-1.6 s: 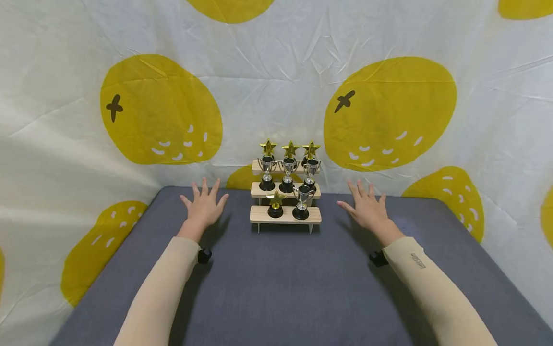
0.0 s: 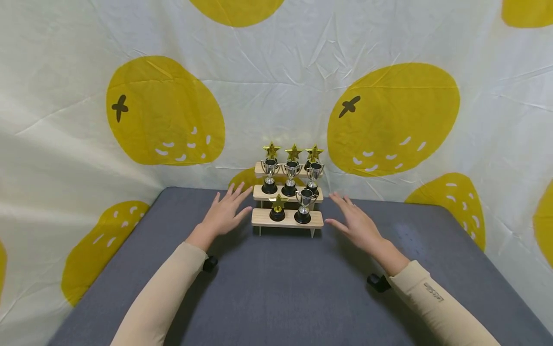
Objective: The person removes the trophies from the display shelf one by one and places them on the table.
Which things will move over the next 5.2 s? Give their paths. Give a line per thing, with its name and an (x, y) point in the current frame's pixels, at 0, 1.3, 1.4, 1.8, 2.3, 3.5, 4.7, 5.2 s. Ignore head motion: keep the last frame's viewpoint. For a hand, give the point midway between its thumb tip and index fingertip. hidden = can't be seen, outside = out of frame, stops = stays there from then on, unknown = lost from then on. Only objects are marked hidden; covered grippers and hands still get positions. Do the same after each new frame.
silver cup trophy: (304, 207) (304, 207) (304, 207) (304, 206) (304, 205) (306, 212) (287, 231) (276, 238)
right hand: (335, 208) (315, 200) (315, 199) (312, 199) (311, 198) (312, 206) (294, 225) (283, 231)

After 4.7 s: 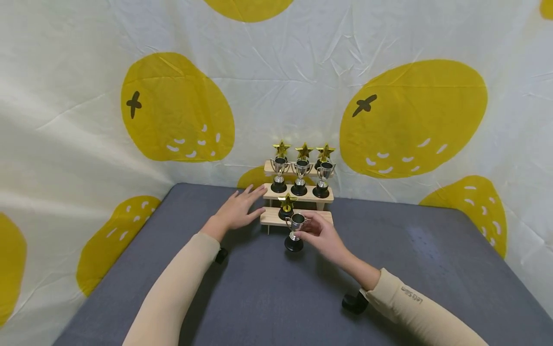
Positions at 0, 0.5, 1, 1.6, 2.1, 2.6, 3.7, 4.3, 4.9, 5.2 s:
silver cup trophy: (296, 233) (285, 239) (277, 244) (267, 246) (265, 245) (265, 243) (262, 246) stops
right hand: (303, 226) (292, 232) (283, 237) (273, 239) (269, 240) (268, 239) (265, 241) (264, 243) (273, 240) (280, 240)

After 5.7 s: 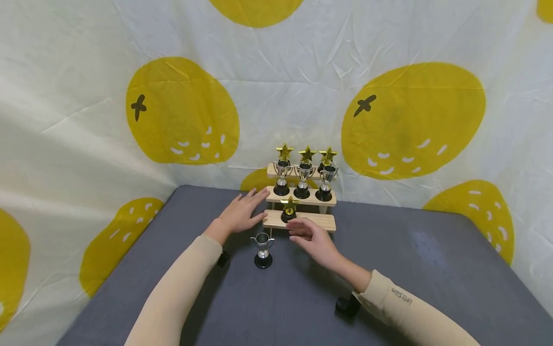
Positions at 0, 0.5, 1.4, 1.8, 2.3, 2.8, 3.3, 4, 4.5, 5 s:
gold star trophy: (289, 210) (289, 210) (289, 210) (289, 210) (289, 210) (290, 210) (296, 209) (298, 218) (301, 226) (303, 240)
right hand: (294, 231) (301, 214) (307, 204) (302, 203) (299, 203) (300, 201) (306, 202) (310, 210) (313, 221) (316, 235)

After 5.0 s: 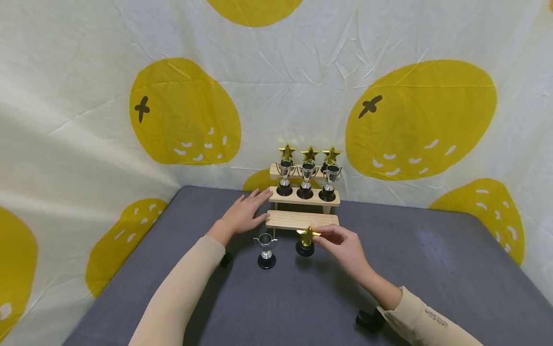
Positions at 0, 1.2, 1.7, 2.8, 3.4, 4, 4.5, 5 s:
gold star trophy: (306, 241) (273, 271) (261, 278) (254, 283) stops
right hand: (319, 236) (282, 263) (268, 271) (263, 281) (264, 281) (271, 274) (294, 257) (330, 225)

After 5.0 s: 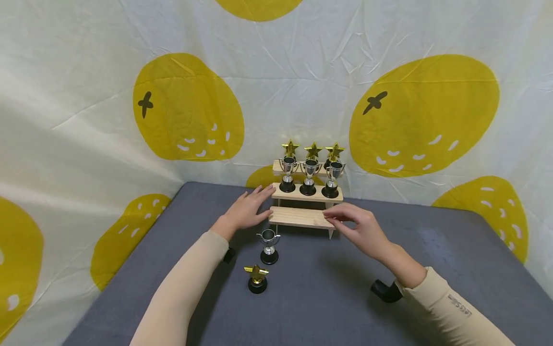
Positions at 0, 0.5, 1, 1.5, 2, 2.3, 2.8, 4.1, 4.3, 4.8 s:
silver cup trophy: (332, 180) (332, 180) (332, 180) (332, 180) (333, 180) (332, 180) (332, 179) (336, 190) (333, 194) (324, 208)
right hand: (332, 221) (354, 194) (353, 179) (350, 173) (345, 168) (344, 168) (343, 166) (346, 180) (344, 184) (335, 200)

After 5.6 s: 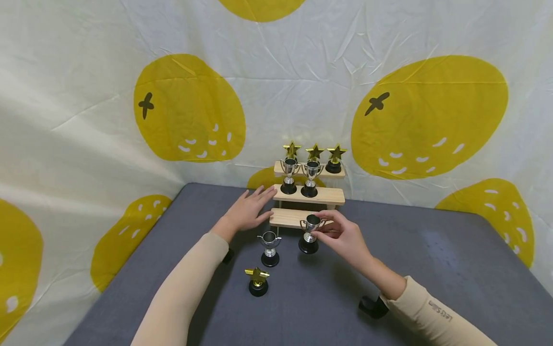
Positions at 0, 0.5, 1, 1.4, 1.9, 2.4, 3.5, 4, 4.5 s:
silver cup trophy: (310, 234) (302, 246) (295, 251) stops
right hand: (319, 226) (309, 238) (301, 243) (299, 247) (298, 245) (299, 245) (323, 209) (332, 190) (333, 176)

